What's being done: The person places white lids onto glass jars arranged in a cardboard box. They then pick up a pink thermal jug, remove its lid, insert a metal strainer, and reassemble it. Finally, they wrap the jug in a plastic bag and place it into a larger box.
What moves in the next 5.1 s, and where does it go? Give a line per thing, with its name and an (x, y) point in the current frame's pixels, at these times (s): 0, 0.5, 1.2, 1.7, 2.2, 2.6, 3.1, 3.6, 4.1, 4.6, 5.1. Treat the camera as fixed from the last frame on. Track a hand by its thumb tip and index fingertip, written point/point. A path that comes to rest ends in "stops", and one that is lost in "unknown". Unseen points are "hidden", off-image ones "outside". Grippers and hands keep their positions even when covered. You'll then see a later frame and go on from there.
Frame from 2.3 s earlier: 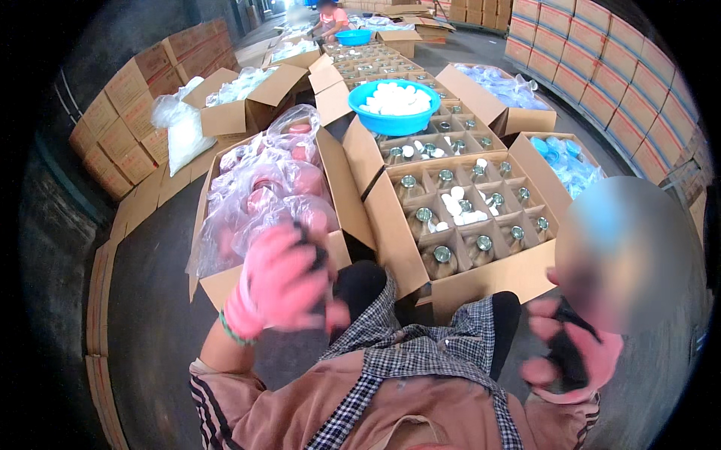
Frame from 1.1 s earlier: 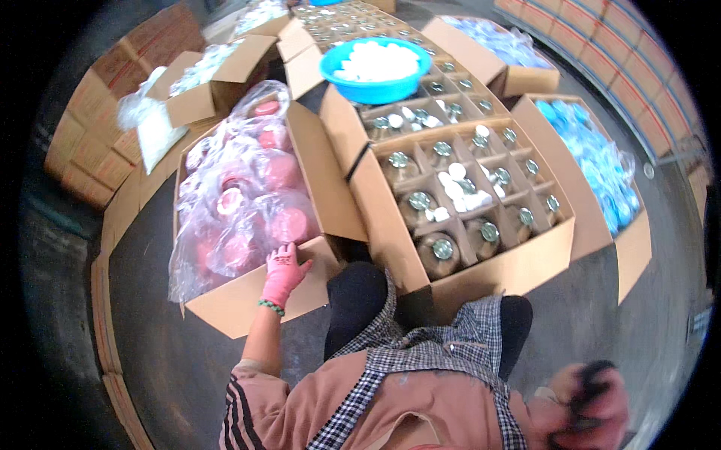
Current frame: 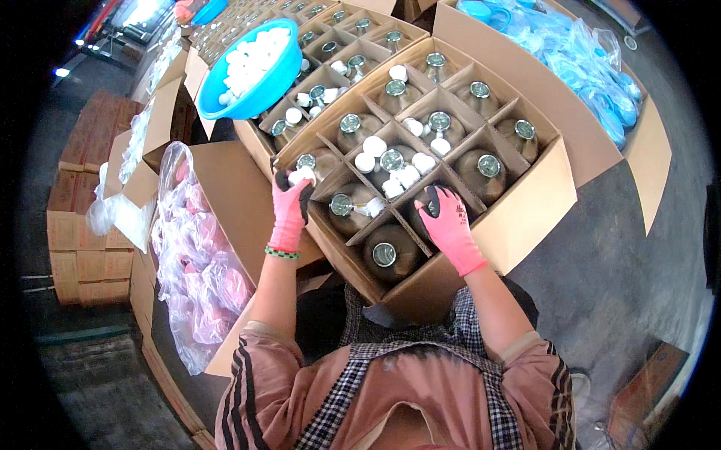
white bottle cap: (301, 177) (317, 189) (338, 205) stops
white bottle cap: (373, 207) (373, 207) (372, 205) (371, 204) (359, 243) (370, 249) (383, 257) stops
white bottle cap: (408, 175) (408, 175) (399, 174) (422, 192) (425, 197) (428, 201) (431, 206) (438, 211) stops
white bottle cap: (364, 162) (364, 162) (364, 162) (364, 162) (364, 162) (364, 162) (364, 162) (341, 153) (320, 144) (312, 154) (303, 163)
white bottle cap: (424, 163) (424, 163) (424, 163) (424, 163) (424, 163) (424, 163) (424, 163) (437, 154) (451, 144) (465, 135) hidden
left hand: (306, 179)/(293, 170) (355, 210)/(343, 188) (383, 207)/(374, 201) (381, 204)/(373, 194) (367, 248)/(356, 224) (405, 265)/(396, 241) (400, 237)/(391, 221) (369, 168)/(364, 156) (327, 150)/(312, 138) (325, 163)/(305, 154) (339, 147)/(332, 129)
right hand: (417, 204)/(432, 192) (433, 170)/(440, 166) (396, 176)/(410, 165) (423, 193)/(427, 177) (419, 210)/(431, 185) (424, 214)/(432, 189) (417, 213)/(436, 190) (412, 171)/(418, 156) (417, 172)/(419, 163) (459, 144)/(480, 131) (493, 162)/(499, 156)

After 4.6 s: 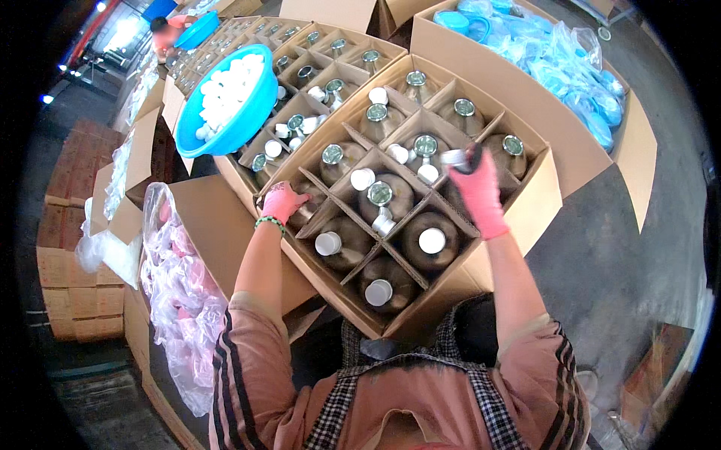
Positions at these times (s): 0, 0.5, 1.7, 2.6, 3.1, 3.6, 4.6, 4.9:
white bottle cap: (453, 159) hidden hidden (480, 189) stops
white bottle cap: (383, 224) (383, 224) (383, 224) (380, 220) (384, 193) (381, 194) stops
white bottle cap: (428, 173) (428, 173) (428, 173) (456, 161) (471, 154) hidden hidden hidden
white bottle cap: (398, 153) (398, 153) (398, 153) (398, 153) (398, 153) (398, 153) (415, 140) (420, 136)
left hand: (309, 197)/(287, 188) (323, 180)/(314, 161) (348, 147)/(336, 145) (386, 229)/(368, 209) (382, 205)/(380, 175) (393, 199)/(378, 183) (402, 161)/(402, 141) (422, 146)/(414, 116)
right hand: (447, 168)/(468, 152) (482, 181)/(488, 174) (463, 184)/(474, 180) (413, 175)/(433, 170) (467, 165)/(480, 149) (504, 136)/(517, 126) (498, 139)/(507, 138) (496, 137)/(506, 135)

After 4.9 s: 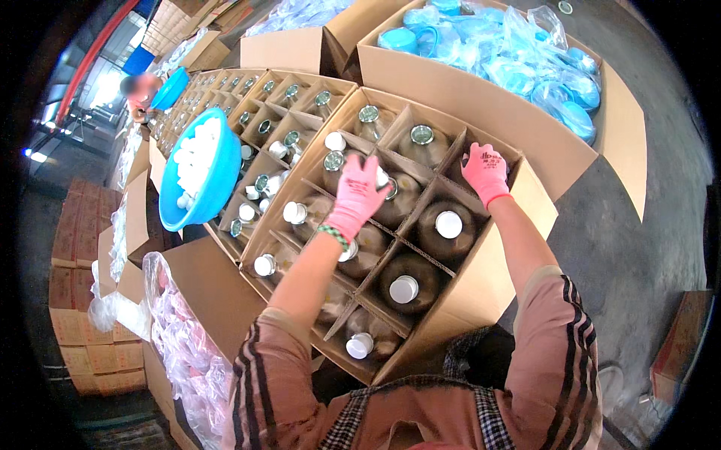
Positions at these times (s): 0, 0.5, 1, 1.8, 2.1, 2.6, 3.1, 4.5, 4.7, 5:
white bottle cap: (335, 142) (335, 142) (335, 142) (327, 152) (329, 153) (332, 155) stops
white bottle cap: hidden hidden hidden hidden hidden hidden hidden (357, 287) (389, 308) (407, 341)
white bottle cap: hidden hidden hidden hidden hidden hidden hidden (342, 326) (373, 336) (383, 351)
left hand: (386, 186)/(372, 157) (410, 192)/(396, 168) (407, 185)/(392, 173) (331, 158)/(318, 142) (360, 159)/(340, 146) (361, 156)/(339, 146) (288, 170)/(276, 171) (325, 310)/(338, 287) (375, 334)/(379, 313) (389, 338)/(403, 334)
right hand: (465, 157)/(476, 152) (501, 176)/(535, 162) (496, 191)/(525, 179) (501, 193)/(529, 182) (503, 190)/(532, 180) (505, 188)/(534, 178) (514, 188)/(539, 175) (506, 187)/(524, 180) (495, 190)/(515, 182) (397, 328)/(398, 329)

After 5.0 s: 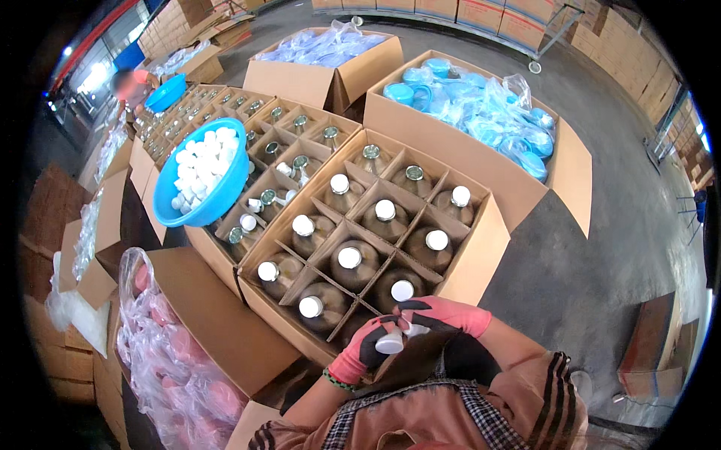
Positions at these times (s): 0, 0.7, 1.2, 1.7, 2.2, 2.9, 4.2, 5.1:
white bottle cap: (415, 326) hidden hidden (415, 172) stops
white bottle cap: (390, 342) (383, 334) (385, 338) (352, 303) (384, 146) hidden (371, 151) (371, 151)
left hand: (396, 328)/(405, 326) (376, 317)/(388, 315) (377, 325)/(387, 318) (338, 306)/(342, 292) (381, 330)/(370, 302) (366, 327)/(356, 301) (258, 414)/(233, 408) (259, 423)/(252, 422)
right hand: (408, 313)/(405, 318) (404, 179)/(417, 167) (403, 168)/(413, 164) (360, 313)/(352, 290) (379, 155)/(389, 139) (364, 151)/(376, 139) (448, 405)/(446, 384) (424, 410)/(426, 409)

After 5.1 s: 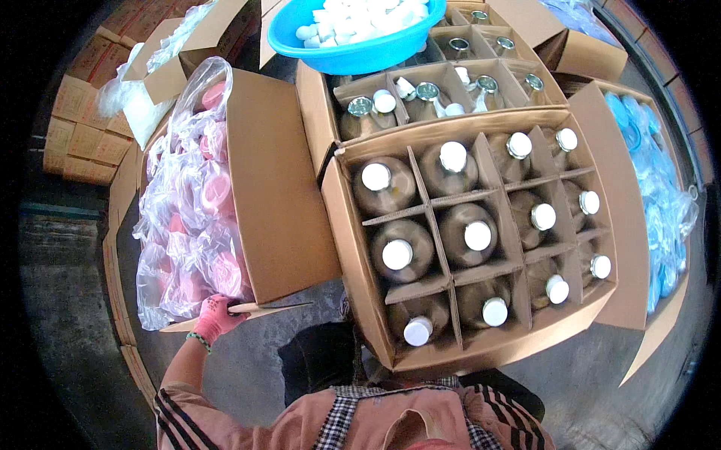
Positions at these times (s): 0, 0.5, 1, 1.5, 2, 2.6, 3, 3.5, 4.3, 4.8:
cardboard box of bagged pink jugs: (208, 202) (209, 200) (213, 201) (212, 243) (218, 247) stops
cardboard box of bagged blue jugs: (642, 202) (642, 202) (642, 202) (642, 202) (642, 202) (649, 219) (648, 222) (649, 316) (614, 417) (605, 392)
left hand: (247, 314)/(241, 306) (252, 303)/(239, 289) (260, 310)/(252, 299) (266, 367)/(256, 354) (348, 387)/(339, 368) (431, 341)/(441, 321) (423, 340)/(437, 321) (424, 333)/(437, 313) (437, 351)/(454, 332) (408, 366)/(411, 363)
right hand: (397, 392)/(398, 390) (415, 380)/(417, 379) (448, 390)/(449, 379) unknown

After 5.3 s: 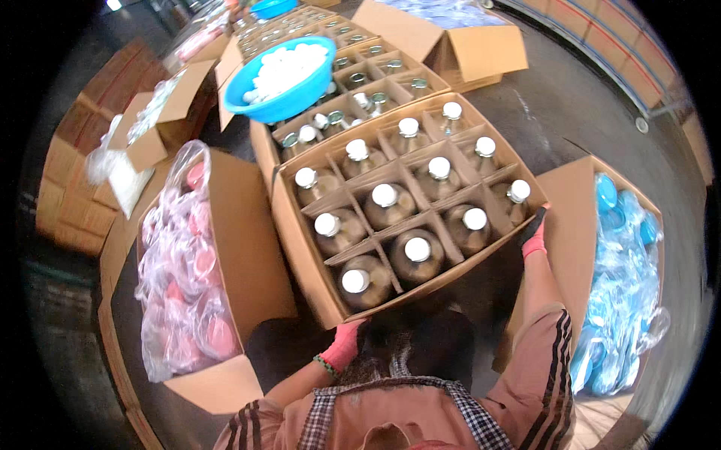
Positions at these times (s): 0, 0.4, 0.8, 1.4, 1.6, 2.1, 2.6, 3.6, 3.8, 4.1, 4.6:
cardboard box of bagged pink jugs: (201, 268) (201, 268) (201, 296) (204, 310) stops
pink jug in a plastic bag: (161, 343) (161, 343) (161, 343) (158, 351) (165, 346) (177, 337) (173, 345) (79, 377) (81, 381) (254, 352) (288, 359)
left hand: (369, 324)/(373, 323) (367, 332)/(370, 328) (267, 349)/(253, 342) (171, 353)/(161, 347) (188, 345)/(186, 336) (189, 333)/(176, 328) (184, 336)/(179, 330) (79, 395)/(66, 380) unknown
right hand: (548, 205)/(528, 198) (510, 260)/(496, 256) (496, 279)/(492, 274) (425, 305)/(438, 284) (419, 316)/(434, 296) (414, 314)/(430, 296) (413, 312)/(428, 293) (335, 344)/(337, 312) (267, 410)/(262, 324) (388, 355)/(383, 302) (453, 342)/(383, 319)

